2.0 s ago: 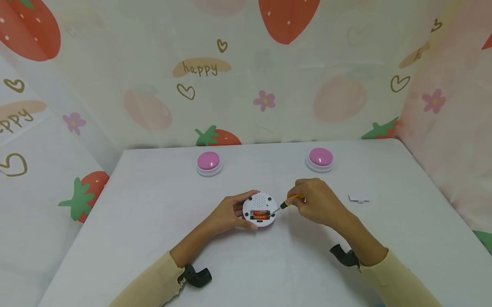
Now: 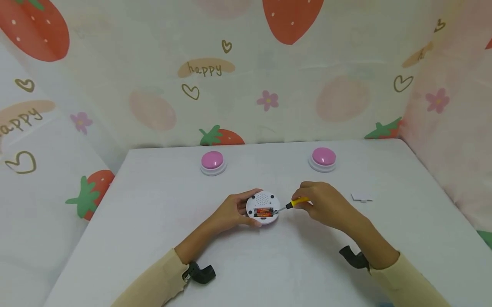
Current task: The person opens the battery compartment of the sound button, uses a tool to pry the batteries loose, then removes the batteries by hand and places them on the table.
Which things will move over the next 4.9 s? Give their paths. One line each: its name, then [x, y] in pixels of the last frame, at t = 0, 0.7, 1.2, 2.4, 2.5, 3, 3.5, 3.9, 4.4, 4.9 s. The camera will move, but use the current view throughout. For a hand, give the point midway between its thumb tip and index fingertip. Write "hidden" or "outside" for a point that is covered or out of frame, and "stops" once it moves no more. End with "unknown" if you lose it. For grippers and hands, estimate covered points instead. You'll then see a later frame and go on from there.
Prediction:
yellow-handled screwdriver: [294, 203] [295, 202] [294, 203] [295, 203] [295, 203] [294, 205] [295, 205] [296, 205] [301, 210] [280, 233]
right hand: [289, 203] [289, 202] [288, 203] [289, 201] [289, 201] [289, 201] [289, 201] [291, 203] [296, 212] [277, 232]

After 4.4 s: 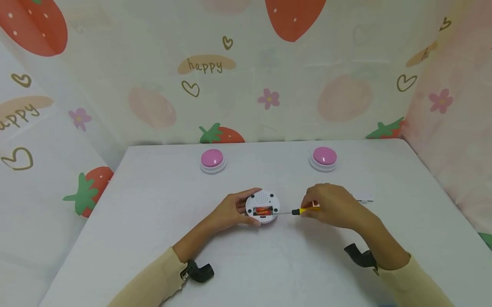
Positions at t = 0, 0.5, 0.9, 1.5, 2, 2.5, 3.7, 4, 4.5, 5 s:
yellow-handled screwdriver: [301, 211] [280, 233] [272, 247] [269, 251] stops
orange and black battery: [263, 209] [263, 209] [263, 209] [263, 209] [263, 209] [263, 209] [265, 208] [276, 202] [298, 191] [316, 184]
right hand: [296, 212] [277, 232] [270, 245] [267, 247] [267, 246] [271, 220] [268, 204] [277, 200] [299, 190] [316, 184]

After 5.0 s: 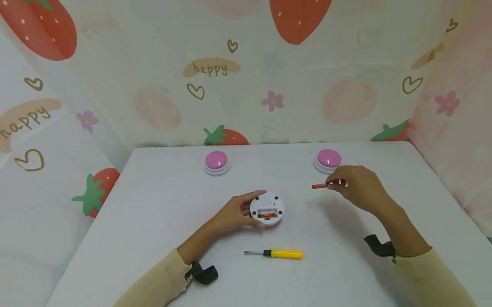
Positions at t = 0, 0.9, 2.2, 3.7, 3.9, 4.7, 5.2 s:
orange and black battery: [320, 186] [330, 184] [331, 190] [333, 194] stops
right hand: [320, 186] [329, 183] [328, 188] [331, 193] [331, 193] [319, 191] [299, 196]

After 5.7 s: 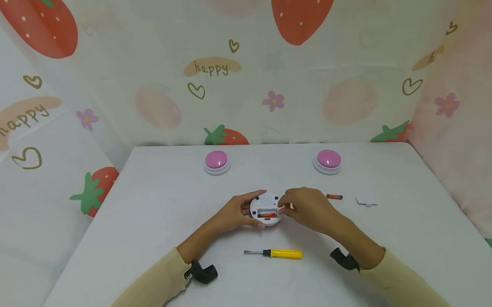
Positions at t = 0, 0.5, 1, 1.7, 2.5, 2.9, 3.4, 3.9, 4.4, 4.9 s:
orange and black battery: [267, 215] [267, 215] [266, 216] [265, 215] [292, 206] [307, 206] [325, 205] [332, 204] stops
right hand: [275, 207] [266, 213] [266, 213] [265, 212] [290, 206] [306, 207] [321, 205] [328, 203] stops

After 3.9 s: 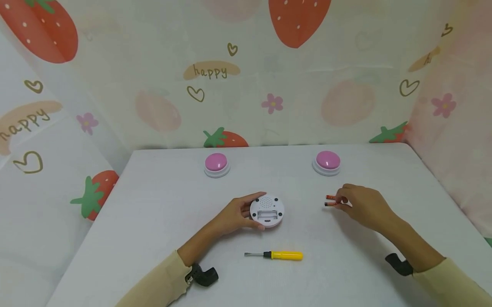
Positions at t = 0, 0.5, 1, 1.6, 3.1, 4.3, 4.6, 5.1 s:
pink and white sound button: [267, 211] [267, 210] [267, 211] [267, 211] [266, 210] [270, 174] [270, 172] [269, 169]
left hand: [261, 206] [261, 206] [261, 206] [260, 206] [259, 203] [260, 173] [261, 170] [260, 166]
right hand: [328, 204] [330, 204] [331, 203] [330, 203] [274, 206] [271, 174] stops

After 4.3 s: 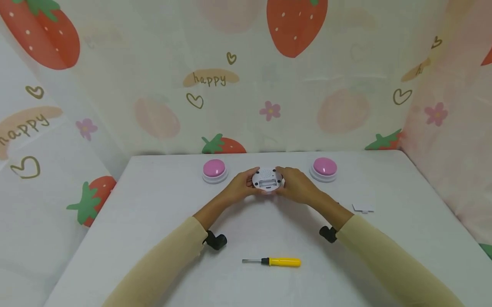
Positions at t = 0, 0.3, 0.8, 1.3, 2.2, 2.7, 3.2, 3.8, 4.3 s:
pink and white sound button: [324, 170] [324, 170] [324, 170] [324, 170] [322, 167] [323, 167] [323, 167] [323, 163] [316, 162]
left hand: [258, 178] [259, 176] [258, 172] [265, 160] [305, 168] [309, 174] [310, 175] [309, 169] [296, 164]
right hand: [269, 179] [270, 177] [270, 176] [291, 167] [319, 167] [317, 168] [317, 166] [313, 161] [305, 160]

